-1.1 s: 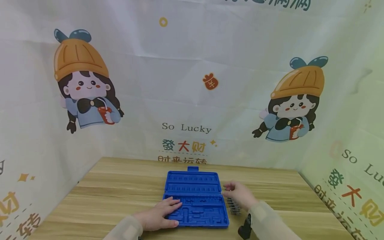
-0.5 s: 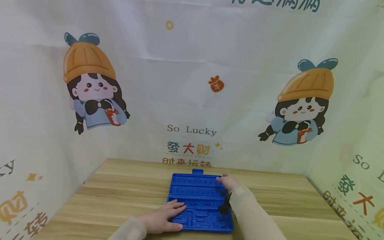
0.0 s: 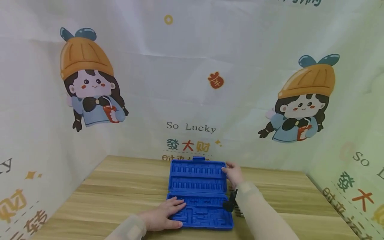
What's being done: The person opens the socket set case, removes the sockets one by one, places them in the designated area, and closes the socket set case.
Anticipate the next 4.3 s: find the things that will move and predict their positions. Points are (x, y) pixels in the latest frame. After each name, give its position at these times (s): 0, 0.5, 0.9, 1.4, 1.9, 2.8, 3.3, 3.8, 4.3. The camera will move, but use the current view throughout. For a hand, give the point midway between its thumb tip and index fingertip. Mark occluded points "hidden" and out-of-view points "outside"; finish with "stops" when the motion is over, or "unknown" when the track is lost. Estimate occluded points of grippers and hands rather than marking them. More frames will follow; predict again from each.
blue plastic socket set case: (199, 195) (198, 195) (198, 197) (197, 200) (198, 209) (198, 212) (198, 212) (198, 212) hidden
left hand: (181, 208) (182, 208) (175, 167) (172, 167) (171, 194) (180, 207) (184, 206) (184, 206) unknown
right hand: (217, 162) (218, 161) (220, 165) (221, 171) (221, 195) (214, 220) (197, 217) (189, 214) unknown

